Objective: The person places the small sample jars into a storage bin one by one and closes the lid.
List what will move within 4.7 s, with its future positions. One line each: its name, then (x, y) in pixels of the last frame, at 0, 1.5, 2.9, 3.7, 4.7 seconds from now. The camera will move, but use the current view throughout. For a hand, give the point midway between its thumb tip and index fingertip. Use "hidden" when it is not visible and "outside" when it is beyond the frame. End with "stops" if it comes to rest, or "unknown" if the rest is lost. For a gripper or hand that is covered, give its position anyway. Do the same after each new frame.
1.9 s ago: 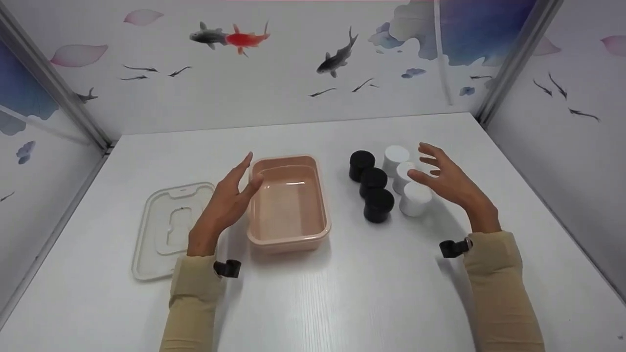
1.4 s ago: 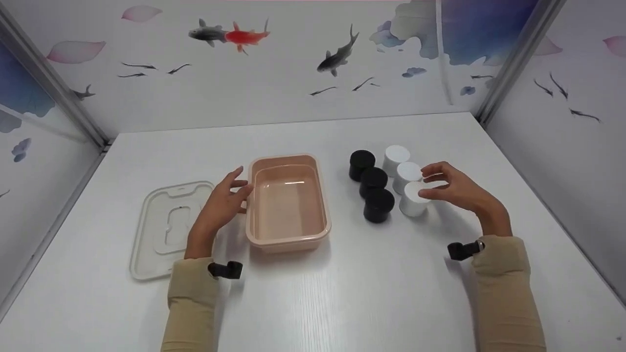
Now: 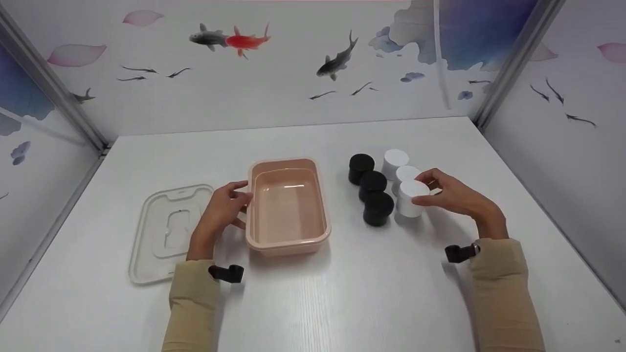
white sample jar: (412, 198) (375, 178) (316, 170) (285, 163) (274, 171)
right hand: (418, 192) (382, 173) (321, 165) (288, 159) (279, 168)

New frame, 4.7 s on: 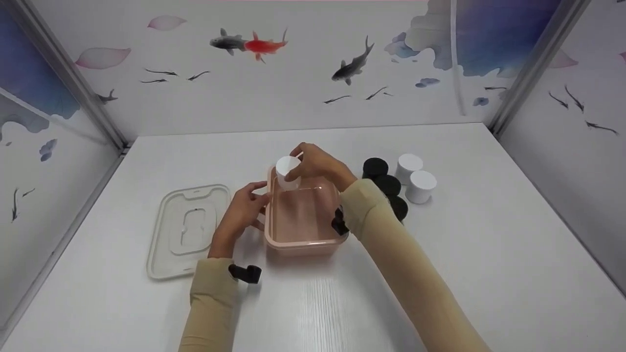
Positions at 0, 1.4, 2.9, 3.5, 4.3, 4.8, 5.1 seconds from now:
white sample jar: (289, 173) (287, 187) stops
right hand: (293, 170) (293, 183) (382, 158) (428, 163) (429, 178) (427, 185) (428, 184)

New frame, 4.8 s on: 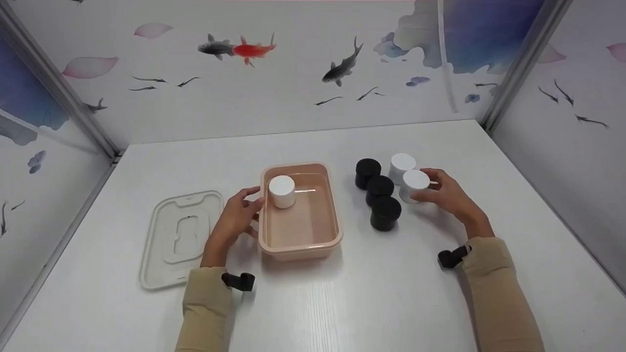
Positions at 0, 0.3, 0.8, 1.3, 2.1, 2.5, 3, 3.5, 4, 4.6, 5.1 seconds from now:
white sample jar: (415, 186) (415, 186) (415, 184) (414, 173) (402, 161) (379, 171) (362, 181) (331, 200) (315, 198) (297, 206) (291, 207)
right hand: (420, 184) (421, 183) (419, 180) (420, 169) (406, 157) (386, 166) (366, 179) (337, 196) (319, 197) (297, 206) (292, 210)

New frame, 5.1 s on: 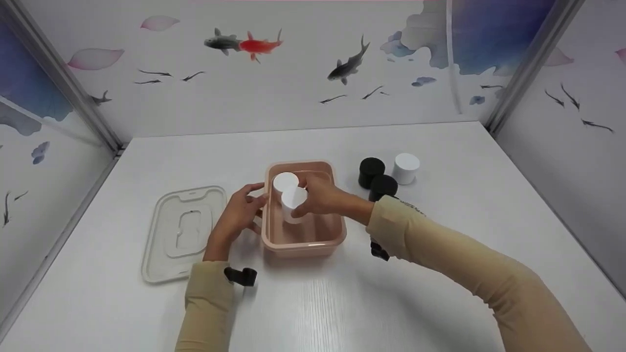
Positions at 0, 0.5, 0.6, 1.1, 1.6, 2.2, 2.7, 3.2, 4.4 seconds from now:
right hand: (295, 207) (292, 198) (291, 198) (286, 198) (298, 188) (339, 151) (373, 149) (398, 147) (416, 161)

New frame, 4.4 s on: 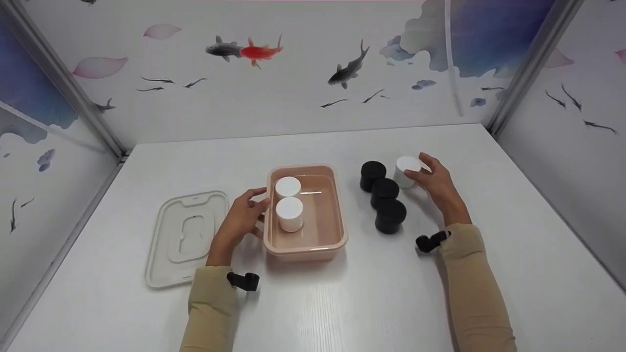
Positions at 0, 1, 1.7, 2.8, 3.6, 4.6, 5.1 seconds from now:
white sample jar: (407, 171) (409, 163) (401, 147) (355, 162) (327, 187) (305, 224) (297, 233)
right hand: (417, 164) (416, 156) (408, 141) (358, 157) (329, 186) (307, 223) (300, 233)

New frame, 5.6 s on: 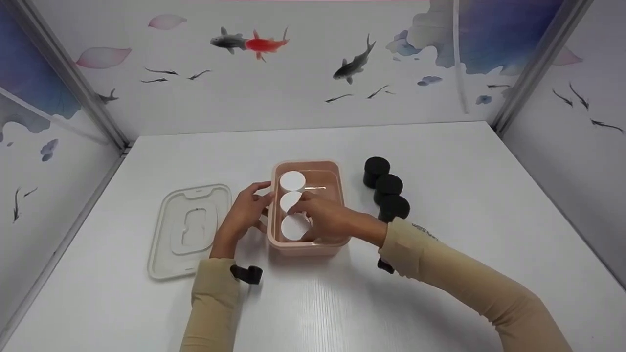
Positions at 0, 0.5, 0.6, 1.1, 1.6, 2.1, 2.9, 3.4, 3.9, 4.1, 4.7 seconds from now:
black sample jar: (394, 209) (394, 209) (394, 209) (394, 209) (394, 209) (394, 209) (394, 209) (399, 213) (396, 215) (394, 215) (380, 211)
right hand: (298, 230) (298, 229) (301, 226) (320, 203) (352, 198) (373, 198) (394, 196) (396, 206) (395, 211) (393, 210) (376, 209)

